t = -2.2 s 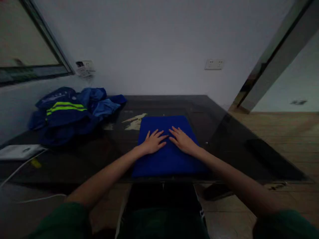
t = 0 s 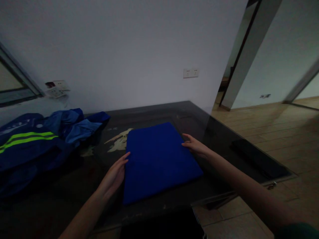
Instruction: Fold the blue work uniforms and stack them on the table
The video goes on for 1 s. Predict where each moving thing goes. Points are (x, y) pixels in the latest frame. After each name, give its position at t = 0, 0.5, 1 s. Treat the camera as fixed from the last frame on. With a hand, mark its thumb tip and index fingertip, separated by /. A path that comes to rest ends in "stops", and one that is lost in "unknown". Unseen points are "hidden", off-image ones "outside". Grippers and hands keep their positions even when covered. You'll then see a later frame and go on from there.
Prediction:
folded blue work uniform: (157, 155) (184, 133) (208, 123)
left hand: (130, 159)/(131, 152) (164, 138)/(162, 131) (191, 129)/(189, 121)
right hand: (182, 144)/(182, 135) (204, 125)/(198, 121) (230, 118)/(226, 115)

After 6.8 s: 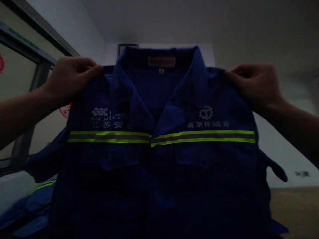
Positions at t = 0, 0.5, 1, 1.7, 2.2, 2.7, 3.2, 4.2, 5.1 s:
blue work shirt with reflective stripes: (159, 169) (163, 163) (164, 159) (169, 166) (168, 168) (168, 168) (168, 168) (166, 166) (164, 162)

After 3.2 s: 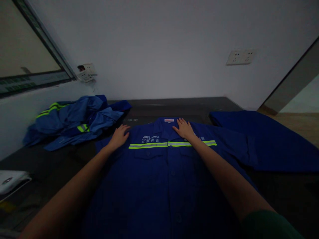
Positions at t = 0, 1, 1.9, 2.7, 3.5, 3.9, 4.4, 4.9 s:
blue work shirt with reflective stripes: (169, 176) (167, 173) (165, 169) (166, 164) (166, 165) (166, 164) (166, 169) (166, 169)
left hand: (130, 133)/(132, 128) (104, 133)/(104, 133) (155, 129)/(153, 123) (165, 131)/(167, 126) (182, 141)/(183, 134) (182, 141)/(183, 133) (178, 139)/(181, 134) (111, 230)/(122, 216)
right hand: (174, 127)/(177, 120) (169, 128)/(171, 123) (189, 132)/(191, 125) (230, 126)/(238, 126) (237, 128)/(242, 123) (235, 146)/(236, 133) (240, 145)/(242, 138) (245, 151)/(244, 146)

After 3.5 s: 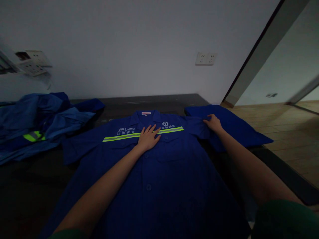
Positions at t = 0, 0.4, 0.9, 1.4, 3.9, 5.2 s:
blue work shirt with reflective stripes: (147, 161) (146, 161) (147, 165) (147, 165) hidden (168, 172)
left hand: (160, 136)/(161, 129) (160, 136)/(161, 128) (155, 134)/(158, 130) outside/(92, 227) unknown
right hand: (205, 119)/(208, 115) (203, 135)/(204, 123) (207, 133)/(208, 127) (210, 137)/(209, 133) outside unknown

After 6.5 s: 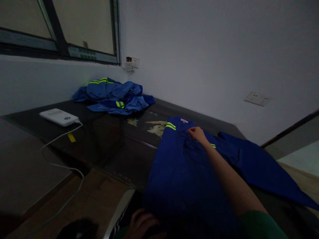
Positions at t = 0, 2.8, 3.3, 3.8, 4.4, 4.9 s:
blue work shirt with reflective stripes: (192, 169) (188, 161) (187, 160) (190, 158) (190, 151) (190, 151)
right hand: (189, 131)/(187, 132) (170, 116)/(171, 117) (168, 117)/(170, 117) (171, 117)/(171, 115) (164, 119)/(167, 116) (164, 118)/(168, 118)

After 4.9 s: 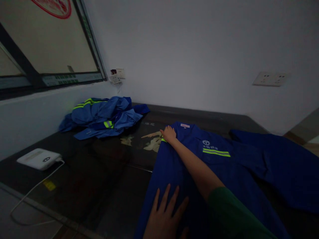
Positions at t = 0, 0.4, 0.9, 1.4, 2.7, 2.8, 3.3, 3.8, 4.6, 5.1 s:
blue work shirt with reflective stripes: (197, 179) (197, 179) (202, 188) (199, 178) (199, 182) stops
left hand: (182, 228)/(189, 200) (183, 229)/(190, 199) (176, 147)/(177, 140) (177, 132)/(174, 128) (176, 132)/(176, 128) (177, 133)/(176, 129) (182, 134)/(179, 127) (180, 160)/(184, 158) (183, 160)/(186, 153) (186, 151)/(185, 142)
right hand: (161, 130)/(166, 127) (162, 129)/(167, 124) (200, 154)/(192, 147) (197, 159)/(188, 154) (183, 162)/(178, 154) (183, 160)/(179, 154) (181, 160)/(180, 160) (184, 167)/(185, 163) (190, 173)/(184, 166) (185, 179)/(180, 172)

